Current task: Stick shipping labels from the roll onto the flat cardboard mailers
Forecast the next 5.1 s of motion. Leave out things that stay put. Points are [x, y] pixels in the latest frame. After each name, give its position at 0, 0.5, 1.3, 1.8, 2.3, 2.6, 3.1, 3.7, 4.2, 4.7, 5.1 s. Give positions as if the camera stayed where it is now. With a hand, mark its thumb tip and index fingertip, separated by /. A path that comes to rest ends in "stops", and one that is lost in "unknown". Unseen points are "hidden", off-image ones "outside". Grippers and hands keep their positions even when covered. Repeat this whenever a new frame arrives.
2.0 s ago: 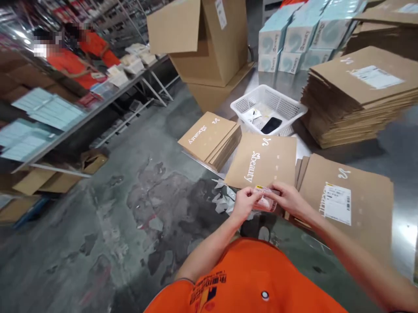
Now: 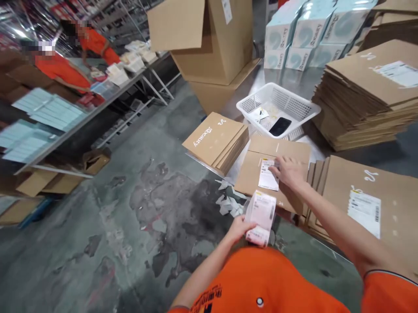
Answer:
strip of shipping labels: [260, 217] [242, 190] [276, 211] [294, 229] [262, 213] [239, 215] [242, 192] [294, 221] [271, 206] [233, 196] [240, 191]
flat cardboard mailer: [273, 172] [273, 172] [328, 190] [369, 213] [369, 213] [369, 213] [369, 213] hidden hidden hidden hidden
flat cardboard mailer: hidden hidden [273, 172] [273, 172] [273, 172] [273, 172] [275, 174] [379, 215] [368, 213] stops
white shipping label: [269, 174] [267, 177] [329, 193] [363, 215] [363, 215] [363, 215] [363, 215] hidden hidden hidden hidden
white shipping label: hidden hidden hidden hidden [267, 179] [267, 173] [271, 175] [367, 214] [362, 212] stops
left hand: [257, 219]/[255, 219] [239, 194]/[242, 190] [274, 220]/[273, 220] [293, 236]/[288, 222] [261, 211]/[257, 216] [241, 222]/[241, 224] [242, 199]/[242, 197] [295, 231]/[292, 232] [266, 199]/[262, 207] [239, 208]/[240, 206] [238, 200]/[239, 196]
right hand: [271, 165]/[274, 164] [262, 187]/[262, 174] [381, 212]/[377, 205] [300, 210]/[303, 215] [270, 172]/[271, 171] [266, 165]/[269, 153] [290, 164]/[296, 157] [353, 212]/[356, 196] [272, 186]/[274, 191] [256, 179]/[257, 165] [293, 177]/[302, 173]

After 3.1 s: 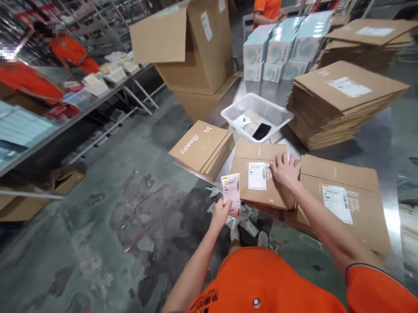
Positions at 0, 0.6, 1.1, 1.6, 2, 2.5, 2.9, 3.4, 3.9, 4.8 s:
strip of shipping labels: [231, 194] [279, 215] [258, 204] [223, 199] [228, 193] [275, 210] [261, 211] [247, 210] [213, 220] [263, 213]
flat cardboard mailer: [260, 174] [345, 201] [338, 200] [338, 200] [338, 200] hidden hidden hidden hidden hidden
flat cardboard mailer: hidden [258, 172] [258, 172] [258, 172] [258, 178] [299, 189] [343, 202] [343, 202] [343, 202] hidden
flat cardboard mailer: hidden hidden hidden hidden hidden [257, 174] [257, 174] [257, 174] [257, 174] [352, 198]
white shipping label: [257, 176] [337, 202] [333, 200] [333, 200] [333, 200] hidden hidden hidden hidden hidden
white shipping label: hidden hidden hidden [254, 177] [252, 182] [292, 192] [340, 204] [340, 204] [340, 204] hidden
white shipping label: hidden hidden hidden hidden hidden hidden hidden [253, 178] [252, 175] [344, 197]
left hand: [231, 201]/[231, 199] [280, 225]/[279, 227] [254, 198]/[250, 206] [229, 209]/[230, 209] [228, 202]/[229, 199] [282, 219]/[283, 221] [263, 212]/[258, 202] [247, 213]/[246, 213] [220, 228]/[222, 225] [267, 231]/[267, 230]
right hand: [272, 164]/[277, 157] [326, 201]/[327, 187] [258, 185]/[260, 189] [243, 180]/[244, 167] [275, 175]/[283, 172] unknown

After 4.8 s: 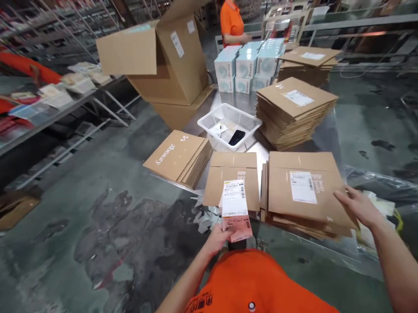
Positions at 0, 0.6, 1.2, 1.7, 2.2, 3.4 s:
strip of shipping labels: [236, 211] [220, 213] [219, 216] [218, 218] [225, 216] [248, 206]
flat cardboard mailer: [308, 187] [287, 190] [287, 190] [287, 190] [287, 190] hidden
flat cardboard mailer: [231, 177] [231, 177] [231, 177] [231, 177] [231, 177] [290, 178]
white shipping label: [303, 187] [292, 185] [292, 185] [292, 185] [292, 185] hidden
white shipping label: hidden hidden hidden hidden [228, 182] [286, 178]
right hand: [331, 188]/[332, 182] [223, 200]/[232, 207] unknown

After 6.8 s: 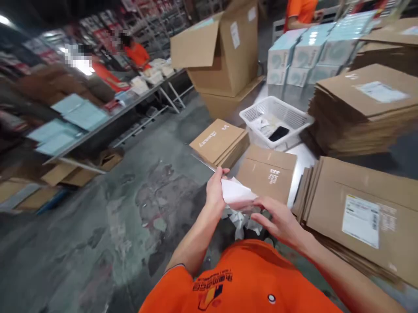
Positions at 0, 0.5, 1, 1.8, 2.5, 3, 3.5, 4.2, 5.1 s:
strip of shipping labels: [238, 194] [212, 195] [223, 213] [245, 213] [236, 192] [274, 216] [257, 206] [248, 199] [229, 188]
flat cardboard mailer: [266, 176] [266, 176] [266, 176] [266, 176] [256, 176] [359, 206] [356, 201] stops
white shipping label: hidden hidden hidden [256, 178] [254, 179] [363, 212] [354, 204] stops
left hand: [222, 164]/[228, 172] [177, 189]/[179, 183] [221, 209]/[221, 204] [243, 219]/[242, 222] [230, 195]/[233, 195] [273, 219]/[269, 226] [256, 195]/[254, 198] [247, 193]/[243, 199] [226, 193]/[227, 194]
right hand: [263, 211]/[259, 204] [212, 206]/[213, 206] [221, 207]/[226, 212] [257, 171]/[260, 163] [273, 183]/[280, 179] [369, 212]/[381, 195] [259, 194]/[261, 199] [252, 180]/[254, 185] [271, 187]/[278, 183]

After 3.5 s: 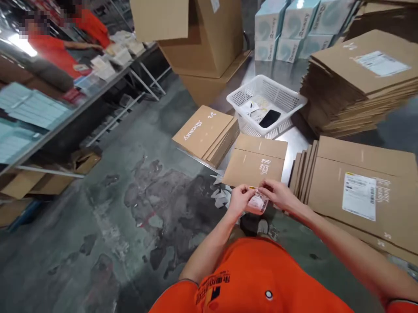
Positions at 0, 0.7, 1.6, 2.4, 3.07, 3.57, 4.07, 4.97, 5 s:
strip of shipping labels: [257, 202] [247, 193] [225, 181] [261, 210] [225, 211] [226, 182] [250, 203] [226, 203] [223, 204]
flat cardboard mailer: [255, 163] [255, 163] [257, 170] [360, 188] [360, 188] [360, 188] hidden hidden hidden
flat cardboard mailer: hidden hidden hidden [253, 167] [253, 167] [253, 168] [279, 172] [354, 183] [354, 183]
white shipping label: hidden hidden [253, 173] [357, 191] [357, 191] [357, 191] hidden hidden hidden
white shipping label: hidden hidden hidden hidden [252, 171] [251, 173] [277, 177] [362, 189] [362, 189]
left hand: [256, 190]/[253, 193] [245, 187]/[241, 193] [223, 187]/[225, 188] [261, 211]/[259, 200] [225, 214]/[227, 216] [222, 190]/[225, 185] [249, 212]/[251, 218] [223, 204]/[222, 206] [220, 206]/[220, 208]
right hand: [258, 189]/[261, 193] [250, 173]/[252, 177] [271, 178]/[277, 173] [261, 193]/[268, 199] [247, 163]/[252, 151] [264, 182]/[272, 178] unknown

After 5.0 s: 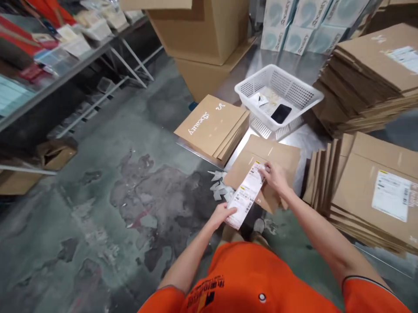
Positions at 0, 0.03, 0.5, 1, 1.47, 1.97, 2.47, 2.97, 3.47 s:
strip of shipping labels: [240, 207] [237, 208] [230, 178] [246, 207] [280, 227] [270, 212] [264, 205] [227, 194] [237, 185]
flat cardboard mailer: [263, 171] [263, 171] [263, 171] [324, 183] [384, 194] stops
flat cardboard mailer: hidden hidden hidden [265, 168] [265, 168] [265, 168] [265, 168] [265, 168] [273, 173]
white shipping label: [255, 177] [253, 176] [254, 175] [308, 185] [382, 199] stops
white shipping label: hidden hidden hidden hidden hidden hidden hidden [262, 169] [275, 178]
left hand: [238, 209]/[236, 210] [235, 211]/[232, 212] [226, 182]/[225, 185] [243, 211]/[243, 215] [278, 231]/[275, 224] [265, 218]/[261, 197] [261, 202]/[258, 207] [228, 205]/[230, 203] [239, 194]/[240, 194]
right hand: [261, 170]/[263, 170] [260, 170]/[263, 168] [238, 189]/[239, 178] unknown

